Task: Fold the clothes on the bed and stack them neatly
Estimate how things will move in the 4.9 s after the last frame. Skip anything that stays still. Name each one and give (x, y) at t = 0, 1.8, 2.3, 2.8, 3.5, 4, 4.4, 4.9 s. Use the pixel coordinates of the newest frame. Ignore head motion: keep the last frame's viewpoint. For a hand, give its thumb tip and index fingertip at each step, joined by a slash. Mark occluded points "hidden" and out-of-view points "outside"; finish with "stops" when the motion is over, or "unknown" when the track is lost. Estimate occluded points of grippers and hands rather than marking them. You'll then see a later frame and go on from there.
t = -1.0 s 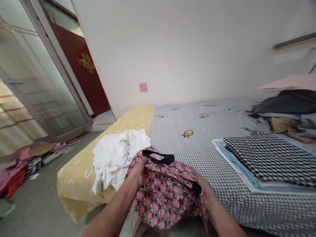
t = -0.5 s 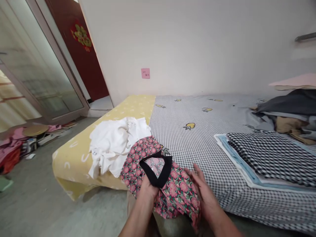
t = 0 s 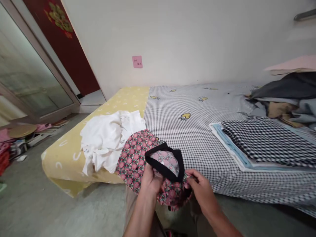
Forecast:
pink floral shirt with black trim: (151, 168) (155, 183) (169, 176) (187, 167) (175, 160) (179, 167) (179, 165) (180, 164)
crumpled white garment: (109, 140) (109, 140) (109, 140) (109, 140) (104, 134) (104, 135) stops
left hand: (155, 158)/(156, 152) (140, 195)/(135, 189) unknown
right hand: (183, 177)/(181, 176) (228, 162)/(226, 168) unknown

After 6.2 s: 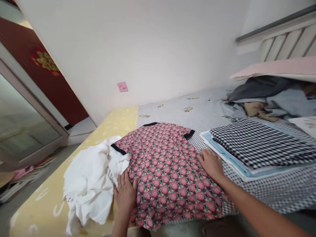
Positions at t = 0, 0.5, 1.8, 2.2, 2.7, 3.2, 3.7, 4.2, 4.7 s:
left hand: (133, 179)/(126, 172) (128, 171)/(127, 165) (146, 169)/(145, 160) (147, 168)/(145, 160) (147, 171)/(143, 163) (136, 206)/(130, 193) (119, 213)/(122, 205) (123, 153)/(124, 156) (138, 136)/(139, 140)
right hand: (198, 155)/(200, 156) (205, 159)/(206, 164) (185, 143)/(185, 138) (190, 148)/(189, 140) (181, 151)/(181, 145) (181, 149)/(183, 144) (183, 149)/(183, 144) stops

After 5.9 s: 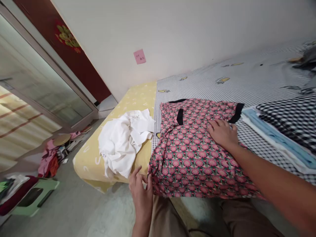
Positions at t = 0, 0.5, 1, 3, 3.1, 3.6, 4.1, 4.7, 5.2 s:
pink floral shirt with black trim: (197, 145) (201, 145) (202, 144) (196, 145) (196, 145) (196, 145) (200, 140) (203, 137) (202, 137)
left hand: (147, 175)/(146, 183) (154, 176)/(145, 173) (174, 194)/(176, 201) (154, 183)/(155, 177) (164, 166)/(164, 153) (175, 130)/(172, 124) (178, 122)/(174, 116) (179, 119)/(174, 113) (177, 118)/(172, 115)
right hand: (210, 125)/(209, 121) (210, 125)/(210, 122) (210, 125)/(210, 122) (210, 124)/(209, 121) (211, 124)/(208, 121) (211, 126)/(208, 123) (181, 110)/(182, 108) (183, 103)/(180, 100) (165, 105)/(166, 105)

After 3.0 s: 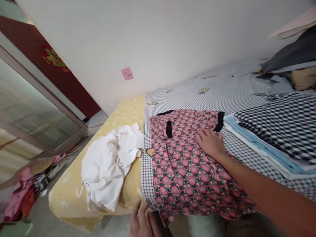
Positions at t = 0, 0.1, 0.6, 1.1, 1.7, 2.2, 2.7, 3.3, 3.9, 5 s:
pink floral shirt with black trim: (190, 158) (190, 158) (190, 158) (192, 151) (194, 148) (194, 148) (193, 146) (189, 151) (189, 157) (190, 153)
left hand: (146, 213)/(147, 205) (155, 191)/(155, 174) (166, 144)/(162, 138) (168, 135)/(163, 129) (168, 132)/(163, 126) (167, 131)/(161, 128) (167, 132)/(161, 127) (171, 140)/(169, 133) (202, 230)/(206, 214) (163, 213)/(164, 212)
right hand: (199, 135)/(197, 132) (199, 135)/(197, 132) (199, 137)/(196, 134) (169, 122)/(171, 120) (170, 115)/(168, 113) (154, 118)/(155, 118) (182, 144)/(175, 138) (194, 154)/(187, 144) (195, 151)/(191, 142) (197, 150)/(194, 140)

